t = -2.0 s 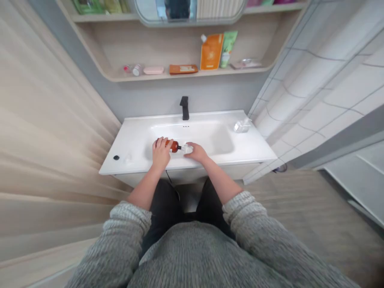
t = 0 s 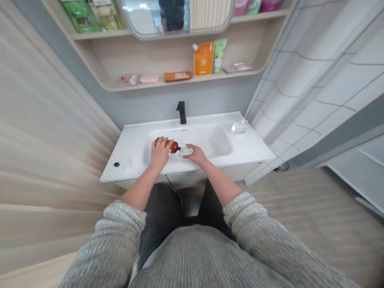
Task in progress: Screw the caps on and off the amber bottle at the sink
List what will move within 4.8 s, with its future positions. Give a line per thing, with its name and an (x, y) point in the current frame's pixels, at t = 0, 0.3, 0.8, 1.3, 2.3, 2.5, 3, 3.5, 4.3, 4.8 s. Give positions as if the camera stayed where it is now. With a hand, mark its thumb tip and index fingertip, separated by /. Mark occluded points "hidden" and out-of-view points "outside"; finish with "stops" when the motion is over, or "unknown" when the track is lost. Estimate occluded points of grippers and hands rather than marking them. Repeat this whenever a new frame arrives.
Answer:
amber bottle: (169, 146) (169, 142) (171, 139) (173, 139) (161, 150) (162, 150) (162, 150) (163, 151) (162, 151) (127, 139)
clear square dispenser bottle: (186, 152) (186, 150) (186, 149) (186, 150) (186, 150) (187, 150) (215, 145) (227, 143) (244, 140) (244, 140)
left hand: (167, 149)/(173, 141) (167, 147)/(175, 138) (168, 144)/(177, 137) (170, 142)/(178, 137) (167, 153)/(157, 147) (168, 154)/(160, 148) (169, 154)/(161, 148) (169, 155)/(161, 149) (169, 155)/(161, 148) (137, 143)/(124, 140)
right hand: (183, 158)/(184, 146) (183, 156)/(185, 145) (183, 155)/(185, 144) (182, 155)/(185, 144) (184, 154)/(187, 146) (185, 154)/(188, 145) (210, 147)/(213, 140) unknown

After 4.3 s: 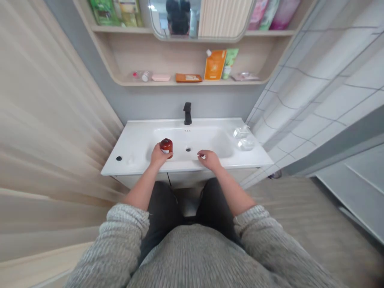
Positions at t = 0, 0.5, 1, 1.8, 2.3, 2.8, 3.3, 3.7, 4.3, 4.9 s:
amber bottle: (166, 148) (133, 134) (132, 137) stops
clear square dispenser bottle: (245, 145) (245, 145) (245, 145) (245, 145) (246, 146) (248, 142) (225, 143) (190, 145) (189, 150) (186, 153)
white pump head with tube: (131, 160) hidden hidden (160, 154) (162, 151) (163, 152) (164, 151) (162, 149) (170, 142) (177, 147)
left hand: (172, 153)/(165, 145) (141, 139)/(129, 134) unknown
right hand: (201, 156)/(198, 155) (196, 157)/(196, 156) (196, 154)/(196, 155) (199, 155)/(198, 154) (239, 148)/(254, 143) (242, 143)/(254, 139) (218, 146)/(228, 140) (186, 151)/(191, 142) (185, 156)/(188, 145) (184, 159)/(184, 148)

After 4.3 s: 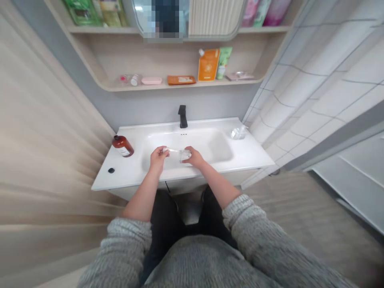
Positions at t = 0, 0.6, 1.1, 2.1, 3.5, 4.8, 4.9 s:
white pump head with tube: (166, 150) (174, 154) (178, 157) stops
left hand: (170, 151)/(166, 148) (177, 155)/(175, 151) (178, 160)/(182, 152) (180, 157)/(176, 149) (178, 158)/(179, 149) (180, 157)/(179, 155) (180, 156)/(178, 156)

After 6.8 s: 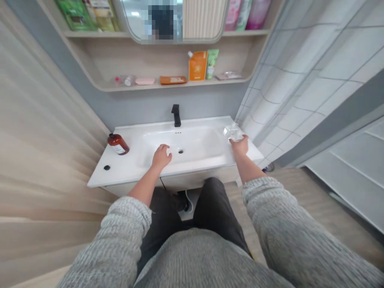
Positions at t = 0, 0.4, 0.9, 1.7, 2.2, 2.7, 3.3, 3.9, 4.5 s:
amber bottle: (119, 144) (119, 144) (119, 144) (160, 148) (180, 150) stops
black screw cap: (107, 167) (107, 167) (107, 167) (107, 167) (107, 167) hidden hidden (164, 142) (171, 145)
left hand: (169, 154)/(171, 148) (170, 154)/(171, 149) (165, 150)/(165, 142) (163, 151)/(154, 142) (161, 153)/(160, 147) unknown
right hand: (230, 139)/(241, 136) (203, 146)/(203, 142) (180, 157)/(179, 158) (174, 160)/(176, 150) (176, 158)/(180, 150) (175, 159)/(180, 151) (175, 159)/(180, 151) (175, 162)/(178, 151) (177, 161)/(179, 151)

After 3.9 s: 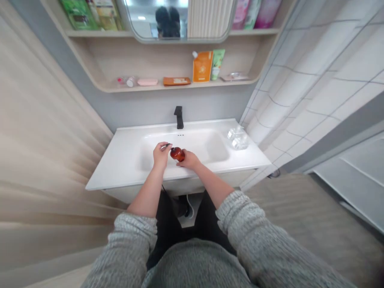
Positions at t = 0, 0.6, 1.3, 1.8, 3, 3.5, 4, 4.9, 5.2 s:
amber bottle: (178, 154) (181, 155) (181, 154) (180, 155) (251, 149) (250, 150) (251, 149) (185, 156) (186, 156)
black screw cap: (166, 146) (173, 149) (173, 148) (173, 148) (256, 140) (256, 141) (256, 141) (181, 153) (180, 153)
left hand: (172, 145)/(168, 144) (176, 149)/(173, 149) (176, 148)/(172, 145) (176, 149)/(172, 146) (175, 151)/(175, 149) (175, 152)/(175, 150) (175, 151)/(176, 150) (178, 152)/(179, 148) (181, 155)/(182, 152)
right hand: (177, 165)/(180, 154) (179, 165)/(182, 154) (178, 164)/(182, 154) (179, 165)/(182, 155) (244, 151)/(254, 150) (198, 159)/(203, 163) (245, 150)/(257, 151) (185, 163)/(183, 150) (186, 163)/(183, 151)

